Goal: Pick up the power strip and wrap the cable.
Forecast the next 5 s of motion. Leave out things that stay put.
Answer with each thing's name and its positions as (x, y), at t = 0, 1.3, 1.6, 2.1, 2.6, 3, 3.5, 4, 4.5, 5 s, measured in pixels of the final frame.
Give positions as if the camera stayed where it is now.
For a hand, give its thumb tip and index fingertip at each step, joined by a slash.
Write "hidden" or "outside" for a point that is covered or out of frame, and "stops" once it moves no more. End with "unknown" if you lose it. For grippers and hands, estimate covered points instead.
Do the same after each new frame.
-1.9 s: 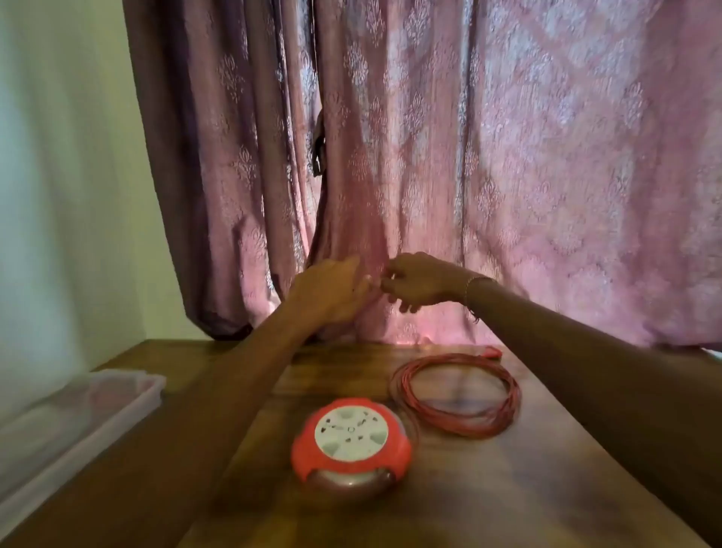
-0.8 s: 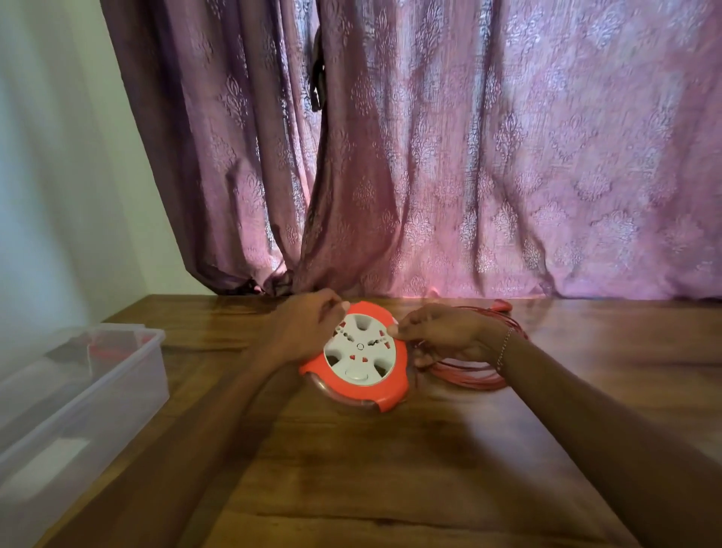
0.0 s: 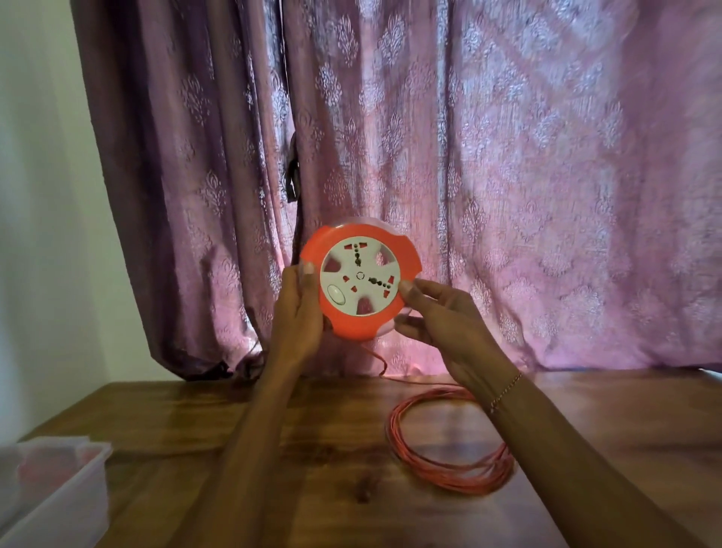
orange and white power strip reel with cable: (361, 278) (368, 268) (371, 270) (367, 269) (375, 272) (370, 269) (379, 274) (377, 272) (385, 276) (383, 276)
left hand: (310, 263)/(328, 265) (318, 254)/(325, 269) (322, 256)/(330, 270) (316, 256)/(328, 268) (323, 259)/(334, 274) (317, 258)/(328, 271) (327, 258)/(338, 274) stops
right hand: (401, 283)/(402, 284) (368, 292)/(344, 248) (358, 271)/(376, 233) (388, 309)/(344, 280) (359, 279)/(378, 234) (395, 294)/(351, 282) (364, 285)/(380, 242) (393, 297)/(359, 293) (366, 287)/(380, 240) (400, 297)/(367, 295)

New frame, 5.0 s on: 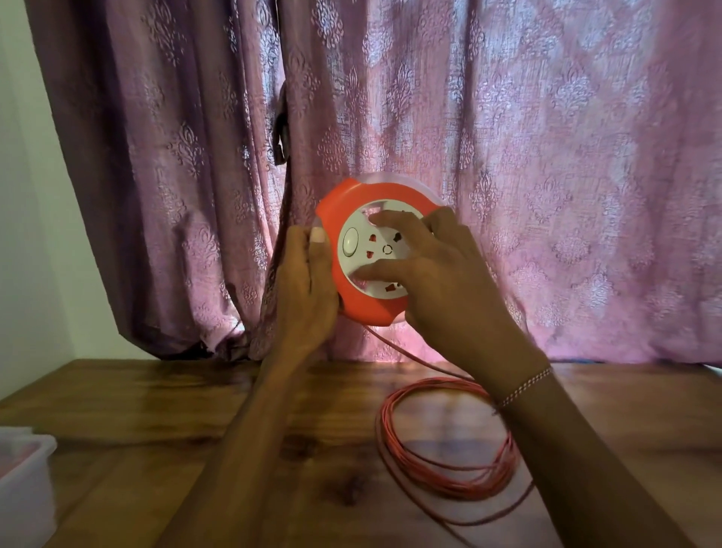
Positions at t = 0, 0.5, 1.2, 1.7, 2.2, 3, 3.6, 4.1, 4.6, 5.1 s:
right hand: (403, 278)/(363, 274) (374, 270)/(380, 213) (407, 290)/(357, 258) (370, 252)/(390, 210) (420, 289)/(358, 266) (398, 239)/(394, 212) (405, 280)/(362, 237) (368, 253)/(392, 210) (412, 286)/(363, 258) (368, 266)/(388, 211)

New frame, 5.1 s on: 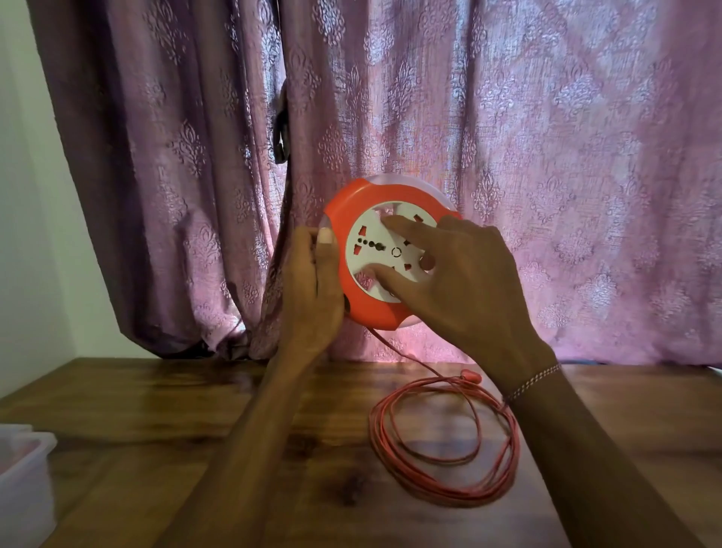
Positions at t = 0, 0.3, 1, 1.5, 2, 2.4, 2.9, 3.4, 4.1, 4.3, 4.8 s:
right hand: (368, 265)/(388, 210) (420, 272)/(374, 264) (370, 270)/(386, 209) (421, 297)/(374, 272) (394, 283)/(374, 228) (405, 253)/(387, 231) (411, 280)/(364, 253) (377, 263)/(387, 217) (406, 278)/(371, 237) (369, 264)/(396, 211) (419, 282)/(362, 262)

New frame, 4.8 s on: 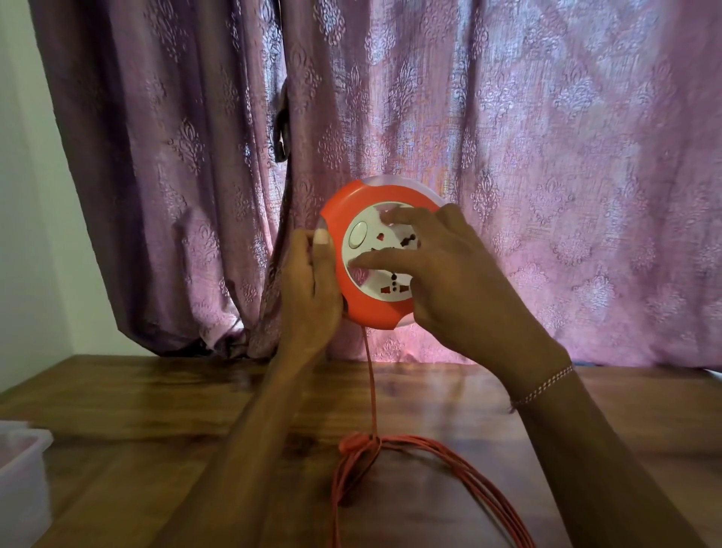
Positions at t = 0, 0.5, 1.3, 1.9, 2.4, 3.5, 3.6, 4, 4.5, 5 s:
right hand: (418, 282)/(361, 261) (411, 278)/(366, 245) (414, 301)/(363, 270) (372, 259)/(396, 210) (416, 297)/(363, 270) (418, 288)/(361, 260) (413, 283)/(360, 259) (372, 275)/(383, 210) (413, 268)/(374, 263) (409, 284)/(365, 259)

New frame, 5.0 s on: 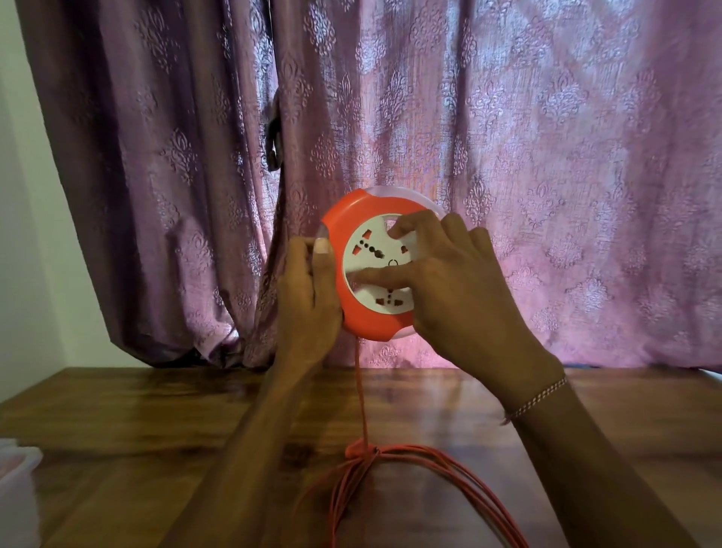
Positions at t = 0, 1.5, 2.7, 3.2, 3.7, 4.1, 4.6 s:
orange and white power strip reel with cable: (391, 263) (389, 262) (390, 260) (395, 266) (396, 261) (377, 252) (369, 249)
left hand: (319, 241)/(329, 261) (316, 238)/(328, 261) (320, 237)/(331, 258) (327, 239)/(336, 259) (323, 240)/(333, 262) (305, 236)/(314, 257) (301, 235)/(310, 257)
right hand: (403, 291)/(358, 266) (396, 274)/(360, 274) (414, 308)/(364, 285) (401, 297)/(363, 250) (359, 261)/(390, 211) (370, 352)/(380, 354) (367, 344)/(384, 346)

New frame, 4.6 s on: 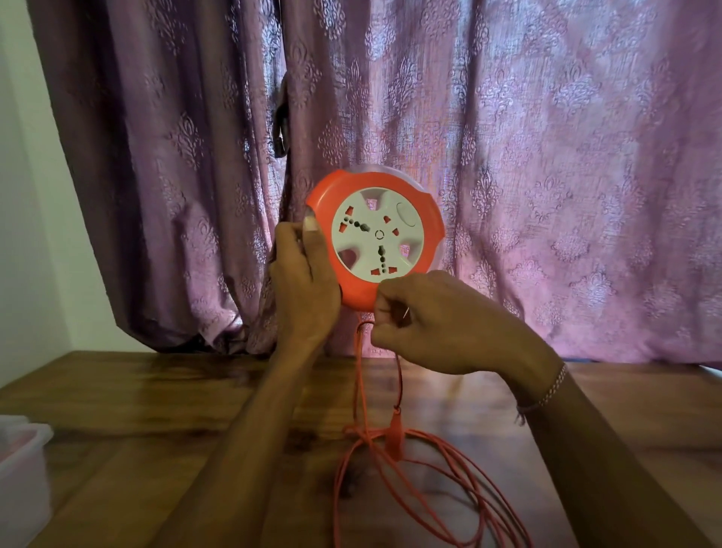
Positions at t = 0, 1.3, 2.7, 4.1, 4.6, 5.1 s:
orange and white power strip reel with cable: (377, 236) (369, 224) (391, 247) (399, 251) (408, 254) (401, 253)
left hand: (309, 221)/(317, 243) (313, 218)/(313, 244) (328, 222)/(334, 245) (333, 226)/(341, 250) (342, 228)/(348, 254) (337, 230)/(347, 254)
right hand: (373, 330)/(390, 332) (349, 333)/(353, 313) (432, 267)/(379, 254) (427, 297)/(368, 268) (375, 259)/(405, 207) (431, 284)/(370, 265)

